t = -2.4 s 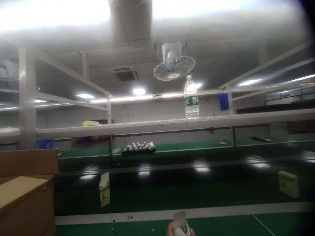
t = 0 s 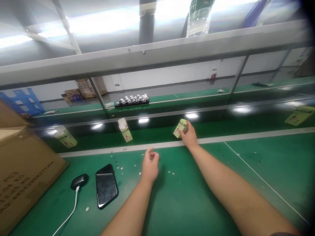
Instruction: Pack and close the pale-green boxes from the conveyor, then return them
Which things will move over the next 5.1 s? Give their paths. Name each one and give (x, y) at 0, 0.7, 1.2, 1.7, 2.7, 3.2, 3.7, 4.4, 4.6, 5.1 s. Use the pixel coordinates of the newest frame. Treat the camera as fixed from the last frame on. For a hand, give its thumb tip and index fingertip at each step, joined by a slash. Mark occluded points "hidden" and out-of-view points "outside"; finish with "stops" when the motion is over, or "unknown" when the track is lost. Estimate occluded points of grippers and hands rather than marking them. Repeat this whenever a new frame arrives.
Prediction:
pale-green product box: (181, 128) (173, 129) stops
pale-green product box: (125, 130) (125, 130) (134, 128) (133, 149) (154, 154) (157, 156) (151, 157) stops
left hand: (156, 153)/(153, 149) (159, 154)/(161, 156) (153, 152)/(155, 155) (142, 151)/(143, 145) (148, 152)/(153, 149) (149, 154)/(149, 151) (151, 154)/(152, 152) (150, 152)/(152, 151) (151, 152)/(152, 151) (151, 155)/(151, 152)
right hand: (180, 130)/(186, 121) (175, 131)/(178, 123) (136, 136)/(144, 125) (145, 162)/(147, 144) (156, 153)/(156, 142) (156, 152)/(155, 151) (156, 157)/(153, 153) (155, 153)/(153, 152) (155, 154)/(153, 153) (156, 157)/(155, 154)

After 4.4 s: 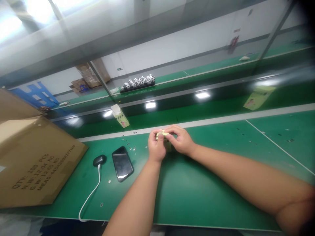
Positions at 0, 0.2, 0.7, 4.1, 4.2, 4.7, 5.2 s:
pale-green product box: (165, 140) (165, 139) (165, 138) outside stops
pale-green product box: (120, 116) (120, 116) (120, 116) (120, 116) (120, 116) (180, 119) (179, 138)
right hand: (166, 135)/(164, 134) (166, 136)/(164, 135) (166, 139)/(165, 135) (199, 129)/(198, 115) (199, 127)/(197, 116) (199, 116)/(191, 115) (179, 131)/(176, 128)

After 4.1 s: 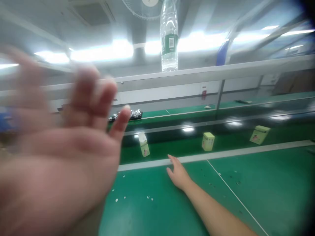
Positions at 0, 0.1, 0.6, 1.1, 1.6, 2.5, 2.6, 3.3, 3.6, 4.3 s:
pale-green product box: (144, 145) (144, 145) (151, 158) (142, 181) (140, 181) (136, 182) (136, 181) (183, 146) (187, 148) (187, 148)
right hand: (169, 168)/(168, 154) (169, 167)/(168, 155) (166, 156)/(163, 153) (145, 172)/(144, 168) (147, 175)/(144, 171) (144, 190)/(138, 177) (145, 190)/(137, 178) (186, 148)/(186, 139) (176, 152)/(178, 140) (145, 188)/(142, 185)

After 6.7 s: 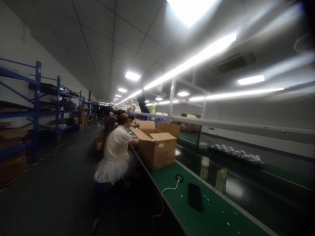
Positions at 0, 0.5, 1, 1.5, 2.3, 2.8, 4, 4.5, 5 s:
pale-green product box: (221, 180) (221, 180) (252, 190) outside outside outside outside outside outside

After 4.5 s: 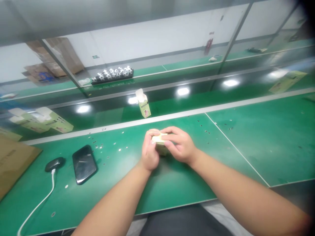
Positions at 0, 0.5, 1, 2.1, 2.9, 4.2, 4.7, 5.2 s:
pale-green product box: (160, 144) (158, 143) (178, 96) (211, 89) stops
pale-green product box: (143, 104) (143, 104) (143, 104) (129, 126) (136, 136) (135, 138) (137, 138) (144, 133)
left hand: (153, 139)/(159, 136) (155, 138)/(157, 133) (153, 130)/(151, 125) (123, 128)/(138, 121) (134, 131)/(136, 132) (136, 133)/(140, 130) (138, 133)/(141, 130) (144, 129)/(143, 122)
right hand: (165, 142)/(158, 141) (161, 148)/(159, 139) (177, 99)/(185, 87) (139, 138)/(138, 119) (144, 137)/(138, 132) (145, 134)/(138, 132) (146, 136)/(138, 132) (150, 126)/(145, 123)

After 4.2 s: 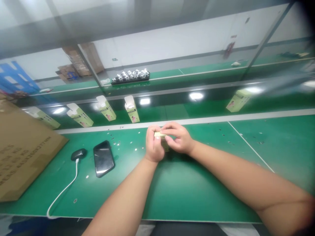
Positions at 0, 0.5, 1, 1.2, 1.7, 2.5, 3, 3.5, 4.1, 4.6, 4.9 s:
pale-green product box: (162, 141) (164, 141) (169, 137) (170, 137) (169, 138) (169, 135) (167, 136) (165, 134) (204, 118) (235, 102) (235, 102)
pale-green product box: (132, 109) (132, 109) (132, 109) (132, 109) (132, 109) (132, 109) (132, 109) (132, 109) (132, 109) (132, 109) (185, 113)
left hand: (158, 135)/(160, 133) (159, 135)/(161, 133) (164, 132)/(164, 125) (165, 132)/(164, 128) (162, 130)/(164, 130) (177, 139)/(173, 128) (175, 139)/(172, 128) (173, 136)/(167, 125) (175, 139)/(164, 124) (173, 137)/(168, 128) (164, 132)/(164, 123)
right hand: (166, 138)/(160, 135) (167, 140)/(160, 135) (171, 130)/(166, 126) (171, 129)/(166, 128) (170, 132)/(166, 132) (169, 128)/(161, 125) (166, 129)/(160, 127) (167, 131)/(160, 126) (202, 113)/(194, 108) (201, 105)/(212, 91) (178, 124)/(181, 111)

